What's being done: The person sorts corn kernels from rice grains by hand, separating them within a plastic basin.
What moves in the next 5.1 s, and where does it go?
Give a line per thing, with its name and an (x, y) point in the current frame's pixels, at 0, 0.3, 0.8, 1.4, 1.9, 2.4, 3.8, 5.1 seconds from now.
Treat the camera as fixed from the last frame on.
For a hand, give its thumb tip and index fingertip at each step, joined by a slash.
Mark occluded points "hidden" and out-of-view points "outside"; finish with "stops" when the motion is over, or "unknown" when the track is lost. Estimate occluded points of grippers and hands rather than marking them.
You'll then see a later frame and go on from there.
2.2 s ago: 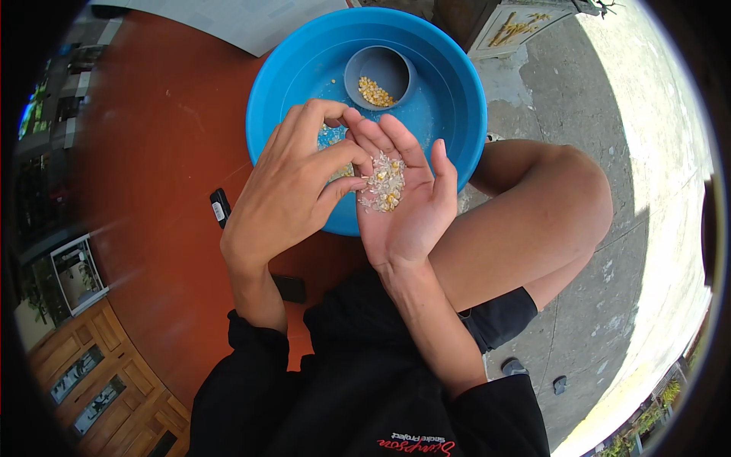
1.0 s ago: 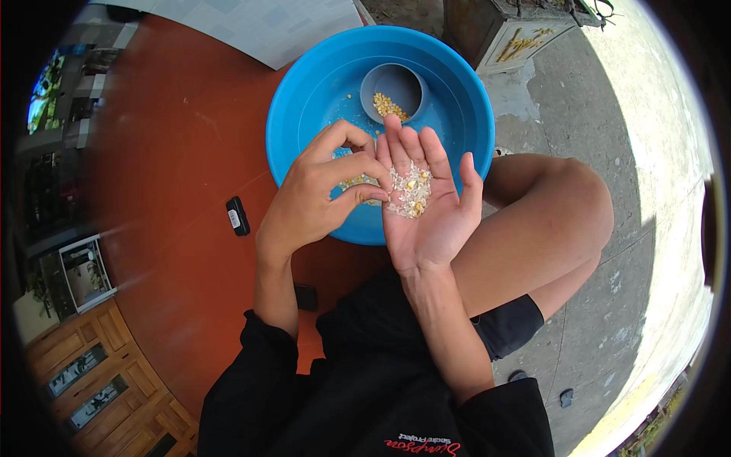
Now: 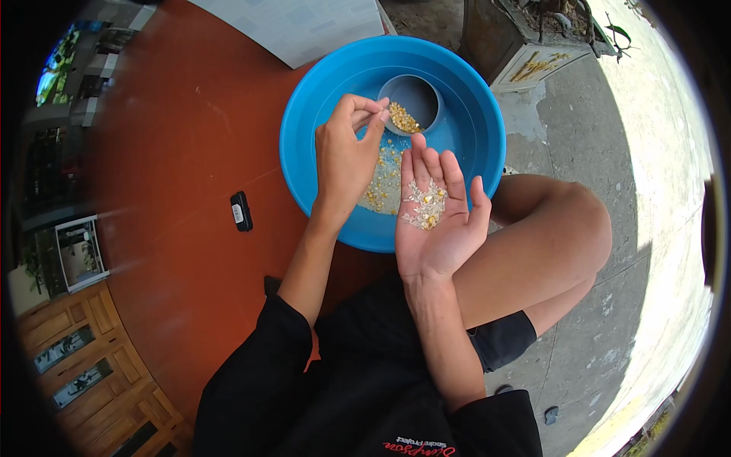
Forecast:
left hand: (385, 110)/(377, 112) (310, 238)/(338, 210) (297, 364)/(323, 352) (357, 171)/(363, 161) (411, 235)/(419, 213) (414, 224)/(410, 215) (397, 151)/(389, 150) (419, 197)/(422, 184)
right hand: (482, 179)/(442, 151) (480, 179)/(441, 149) (476, 178)/(444, 148) (480, 180)/(438, 145) (480, 175)/(425, 134) (483, 174)/(423, 137) (478, 174)/(422, 133) (480, 174)/(418, 132)

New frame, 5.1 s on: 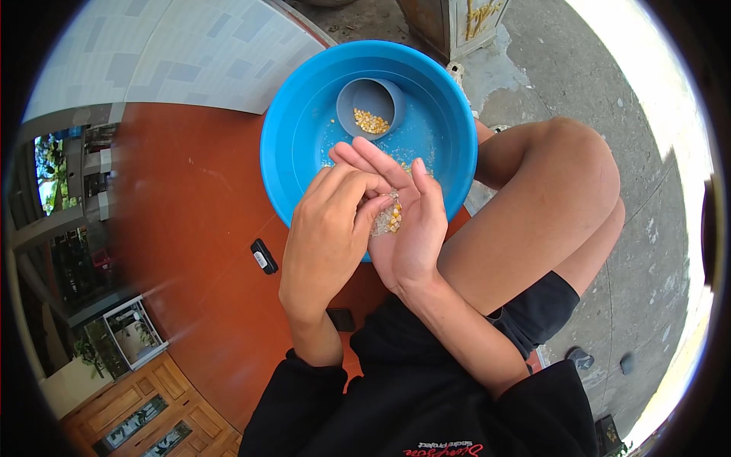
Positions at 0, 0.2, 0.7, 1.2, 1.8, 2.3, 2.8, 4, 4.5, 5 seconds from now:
left hand: (380, 201)/(377, 189) (376, 198)/(368, 188) (361, 184)/(363, 163) (349, 154)/(350, 136) (384, 238)/(402, 207) (375, 207)/(376, 192) (332, 120)/(328, 108) (384, 222)/(383, 207) (375, 210)/(378, 196) (378, 217)/(377, 203)

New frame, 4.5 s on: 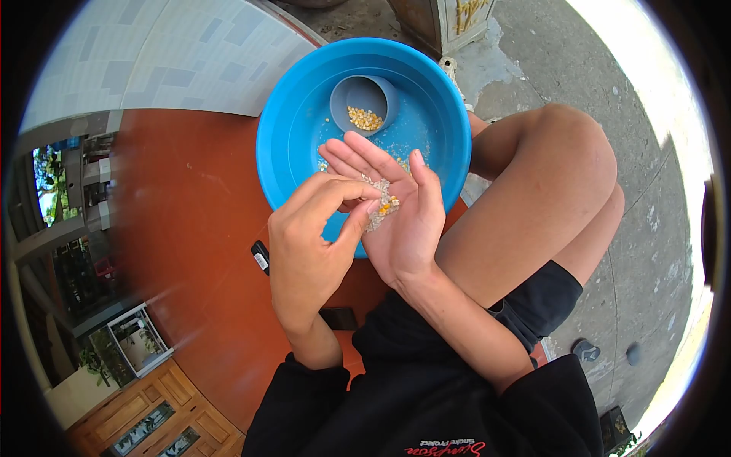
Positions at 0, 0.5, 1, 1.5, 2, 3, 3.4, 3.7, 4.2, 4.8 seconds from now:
handful of white rice mixed with corn kernels: (383, 205) (381, 204) (378, 203) (376, 203) (383, 203) (383, 199) (375, 203) (372, 202) (374, 205) (365, 221)
left hand: (368, 202)/(371, 187) (372, 210)/(371, 195) (307, 192)/(324, 183) (282, 176)/(297, 211) (379, 221)/(383, 195) (371, 198)/(370, 201) (387, 207)/(387, 190) (385, 206)/(381, 192) (386, 206)/(389, 191) (326, 112)/(330, 114)
right hand: (423, 146)/(346, 135) (423, 148)/(345, 136) (424, 146)/(348, 133) (421, 147)/(348, 134) (422, 148)/(348, 137) (422, 147)/(346, 135) (423, 147)/(346, 137) (421, 148)/(341, 139) (416, 151)/(339, 142) (370, 184)/(344, 181)

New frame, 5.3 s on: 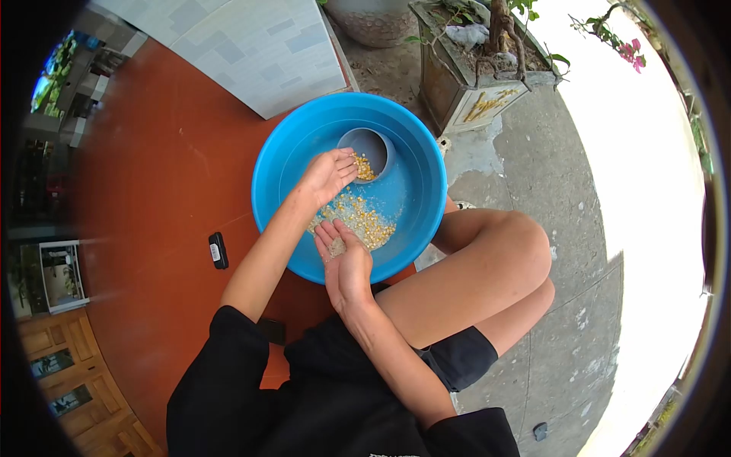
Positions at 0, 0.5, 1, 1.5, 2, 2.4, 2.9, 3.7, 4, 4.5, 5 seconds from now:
handful of mostly yellow corn kernels: hidden hidden hidden hidden (330, 240) (343, 214) (366, 194) (361, 168) (373, 168) (360, 161) (365, 156)
left hand: (347, 151)/(352, 152) (311, 183)/(310, 180) (356, 233)/(361, 222) (377, 244)/(378, 239) (329, 226)/(334, 227) (323, 201)/(331, 188) (340, 184)/(350, 182) (331, 158)/(345, 126) (338, 155)/(352, 129) (310, 146)/(340, 91) (314, 135)/(346, 85)
right hand: (346, 226)/(335, 219) (296, 199)/(303, 205) (341, 200)/(323, 195) (367, 190)/(360, 186) (358, 201)/(350, 204) (355, 167)/(351, 165) (363, 165)/(365, 163) (384, 113)/(385, 138) (391, 115)/(393, 132) (377, 144)/(370, 133) (380, 132)/(355, 132)

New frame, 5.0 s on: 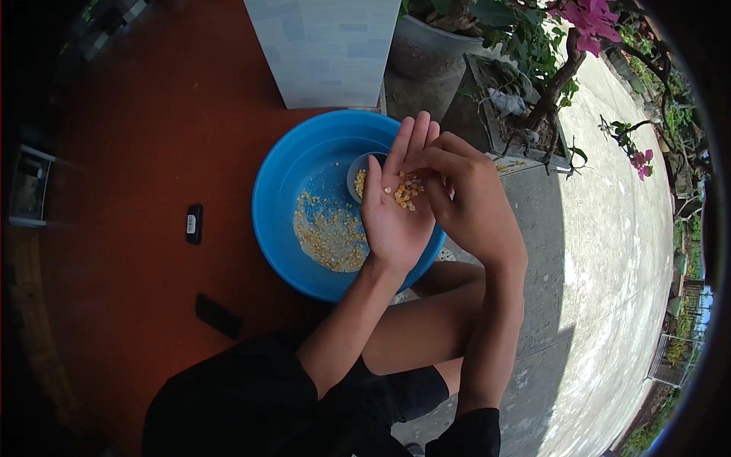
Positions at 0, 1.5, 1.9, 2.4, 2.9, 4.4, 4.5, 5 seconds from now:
handful of mostly yellow corn kernels: (407, 191) (397, 192) (394, 195) (394, 198) (393, 199) (376, 186) (378, 186) (420, 213)
left hand: (367, 153)/(412, 117) (363, 155)/(395, 117) (365, 150)/(392, 112) (350, 152)/(393, 114) (351, 153)/(394, 117) (345, 148)/(383, 113) (347, 147)/(382, 114) (414, 186)/(424, 183)
right hand: (432, 176)/(411, 168) (423, 197)/(411, 184) (413, 206)/(396, 179) (410, 213)/(390, 185) (407, 220)/(391, 190) (392, 196)/(386, 182) (396, 189)/(390, 177) (402, 160)/(399, 151)

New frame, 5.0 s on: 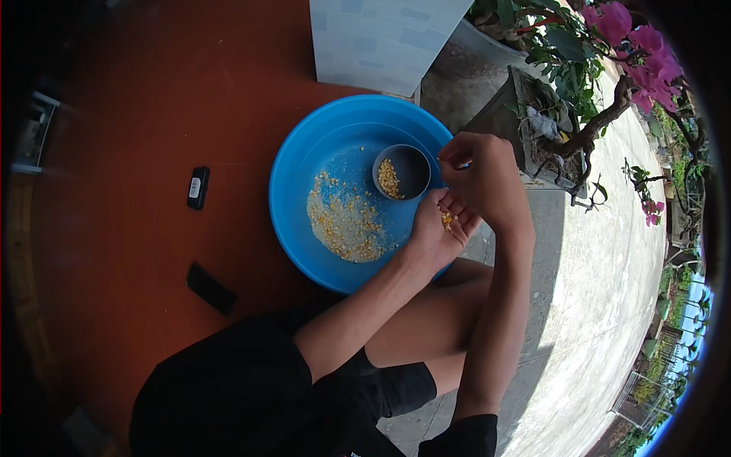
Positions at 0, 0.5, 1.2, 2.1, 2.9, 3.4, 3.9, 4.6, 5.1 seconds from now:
handful of mostly yellow corn kernels: (448, 218) (435, 206) (457, 205) (454, 206) (446, 204) (447, 202) (448, 200) (440, 214) (452, 210)
left hand: (446, 190)/(457, 189) (434, 174)/(441, 179) (439, 162)/(480, 141) (436, 162)/(483, 144) (422, 158)/(476, 140) unknown
right hand: (449, 164)/(447, 155) (435, 145)/(427, 135) (468, 225)/(468, 193) (461, 218)/(456, 192) (453, 215)/(447, 192) (451, 210)/(446, 192) (470, 194)/(465, 183) (444, 153)/(445, 142) (463, 163)/(460, 153)

